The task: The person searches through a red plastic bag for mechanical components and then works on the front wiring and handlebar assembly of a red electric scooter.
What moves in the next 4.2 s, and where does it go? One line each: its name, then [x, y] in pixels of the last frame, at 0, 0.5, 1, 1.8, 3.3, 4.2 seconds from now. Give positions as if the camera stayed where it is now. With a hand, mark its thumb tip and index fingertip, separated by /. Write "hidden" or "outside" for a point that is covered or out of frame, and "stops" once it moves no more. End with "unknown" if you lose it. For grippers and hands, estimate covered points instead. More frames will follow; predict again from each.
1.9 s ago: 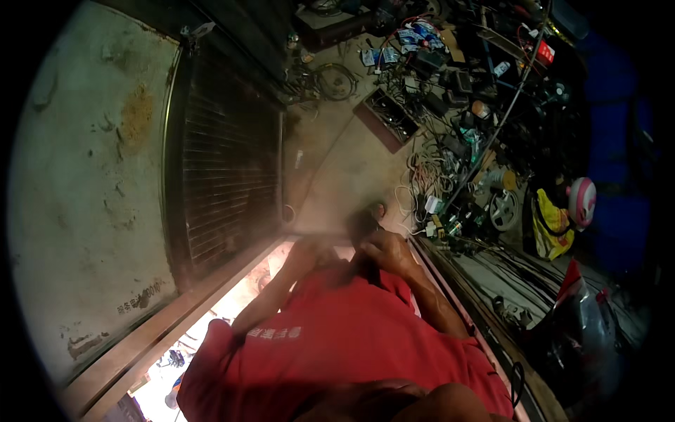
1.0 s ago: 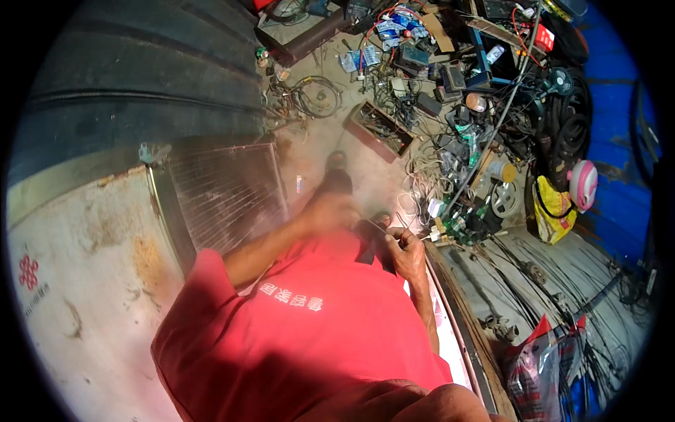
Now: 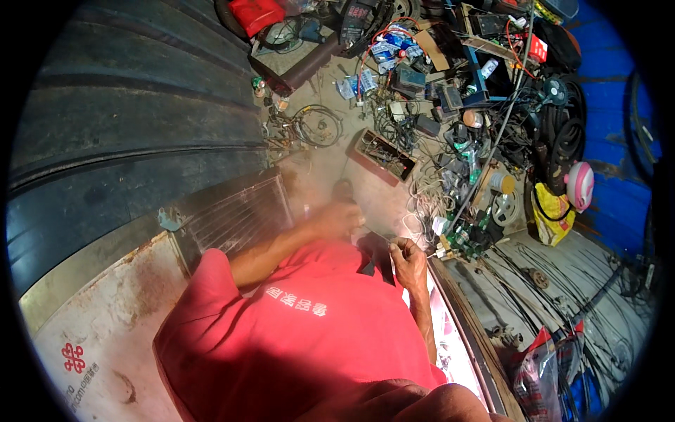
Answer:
thin black cable: [380, 235] [378, 234] [379, 235] [380, 236] [401, 273] [416, 325]
left hand: [362, 220]/[357, 224] [360, 216]/[360, 218] [360, 216]/[360, 216] [362, 217]/[361, 219] [400, 271]/[395, 273] [420, 322]/[414, 317]
right hand: [393, 246]/[393, 243] [390, 246]/[390, 244] [390, 248]/[390, 246] [390, 247]/[392, 245] [407, 278]/[406, 273] [413, 330]/[411, 326]

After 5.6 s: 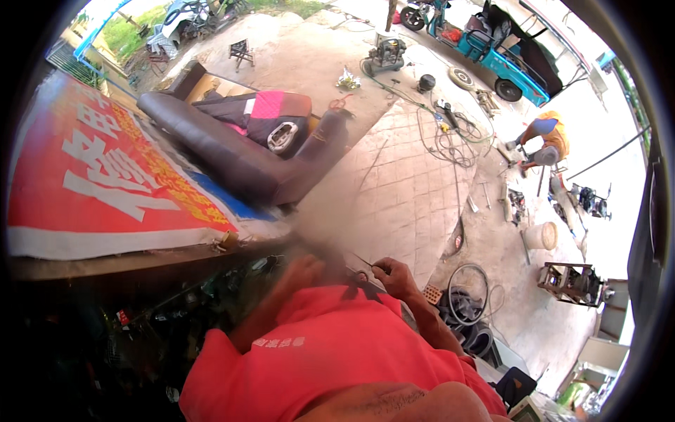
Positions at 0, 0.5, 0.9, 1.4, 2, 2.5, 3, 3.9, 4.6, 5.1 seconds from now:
thin black cable: [365, 262] [404, 249] [435, 207] [432, 174] [452, 132] [443, 103] [453, 93] [450, 65] [457, 53] [469, 38]
left hand: [320, 263]/[318, 268] [343, 213]/[339, 215] [340, 198]/[336, 204] [319, 194]/[316, 190] [363, 138]/[362, 142] [350, 129]/[348, 132] [378, 95]/[377, 99] [379, 61]/[378, 63] [398, 49]/[397, 49] [403, 31]/[402, 33]
right hand: [375, 269]/[376, 268] [410, 257]/[409, 258] [442, 220]/[439, 222] [436, 179]/[434, 182] [458, 139]/[457, 143] [449, 107]/[448, 112] [457, 95]/[457, 99] [452, 67]/[452, 70] [458, 53]/[459, 56] [471, 39]/[471, 41]

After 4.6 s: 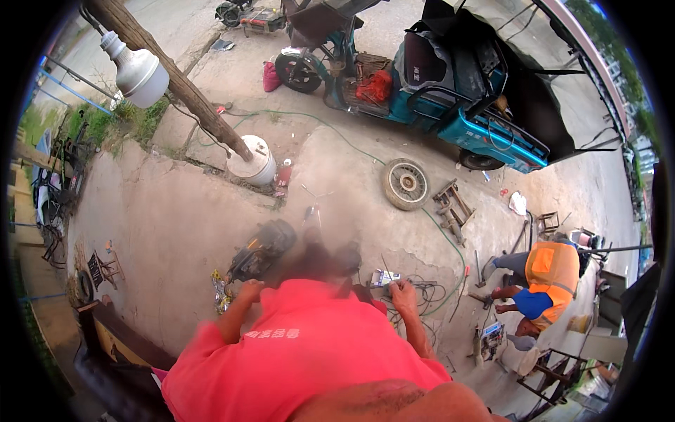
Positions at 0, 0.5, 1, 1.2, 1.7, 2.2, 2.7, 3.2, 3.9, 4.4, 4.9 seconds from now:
thin black cable: [388, 271] [416, 188] [440, 96] [429, 69] [418, 65] stops
red plastic bag: [374, 87] [374, 87] [374, 87] [374, 87] [374, 87] [368, 89] [369, 70] [373, 52] [376, 78] [376, 82] [377, 65]
left hand: [259, 294]/[257, 292] [250, 222]/[251, 225] [292, 176]/[292, 182] [317, 131]/[316, 137] [362, 108]/[361, 112] [372, 81]/[367, 81] [376, 66]/[375, 67] [372, 55]/[370, 57] [374, 81]/[370, 79] [367, 76]/[368, 79] [367, 62]/[368, 67]
right hand: [392, 281]/[393, 284] [421, 196]/[422, 201] [441, 98]/[444, 101] [431, 71]/[433, 72] [416, 66]/[421, 67] stops

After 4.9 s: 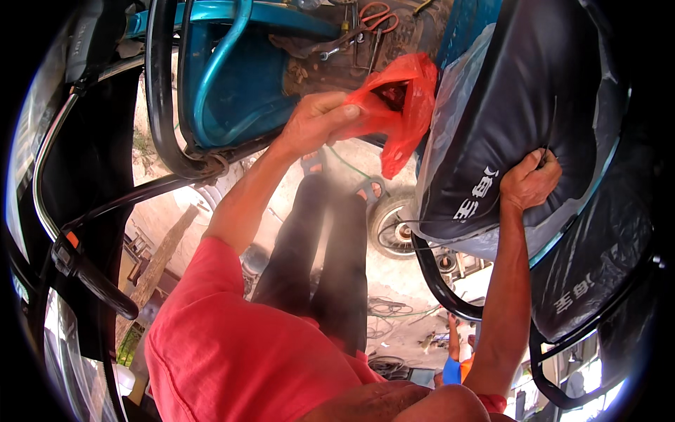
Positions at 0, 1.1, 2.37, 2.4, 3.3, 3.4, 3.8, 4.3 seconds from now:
red plastic bag: [399, 105] [387, 101] [377, 103] [376, 103] [383, 104] [383, 105] [373, 99] [372, 100]
metal pin with white wrapping: hidden hidden hidden hidden [370, 107] [368, 110] [357, 129] [351, 131]
left hand: [354, 106]/[360, 116] [433, 76]/[438, 76] [374, 92]/[376, 91] [374, 91]/[376, 90] [359, 108]/[364, 98] [358, 112]/[371, 94] [363, 116]/[374, 115] [356, 109]/[375, 117]

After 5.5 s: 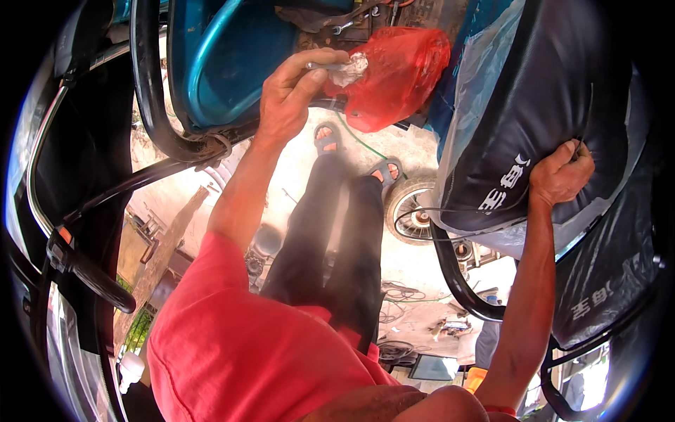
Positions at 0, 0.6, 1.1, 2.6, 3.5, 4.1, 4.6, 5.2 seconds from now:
metal pin with white wrapping: [346, 70] [355, 62] [412, 69] [588, 78] [625, 117] [610, 130] stops
left hand: [324, 72]/[337, 61] [325, 40]/[332, 41] [395, 39]/[389, 42] [572, 51]/[577, 41] [620, 84]/[620, 70] [379, 88]/[379, 83] [385, 96]/[373, 93] [449, 73]/[445, 66]

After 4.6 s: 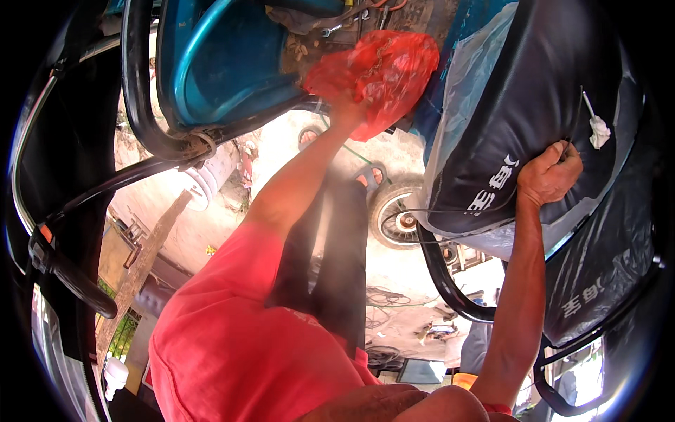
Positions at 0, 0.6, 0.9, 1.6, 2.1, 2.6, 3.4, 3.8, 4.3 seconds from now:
red plastic bag: [380, 79] [373, 70] [381, 65] [390, 74] stops
small pale bushing: hidden hidden hidden [385, 82] hidden hidden [375, 89] [372, 88] hidden
left hand: [370, 99]/[358, 96] [436, 76]/[432, 69] [425, 62]/[423, 58] [417, 115]/[413, 109] [394, 103]/[384, 86] [388, 89]/[391, 84] [366, 84]/[372, 87] [367, 87]/[375, 79] [395, 78]/[399, 73]

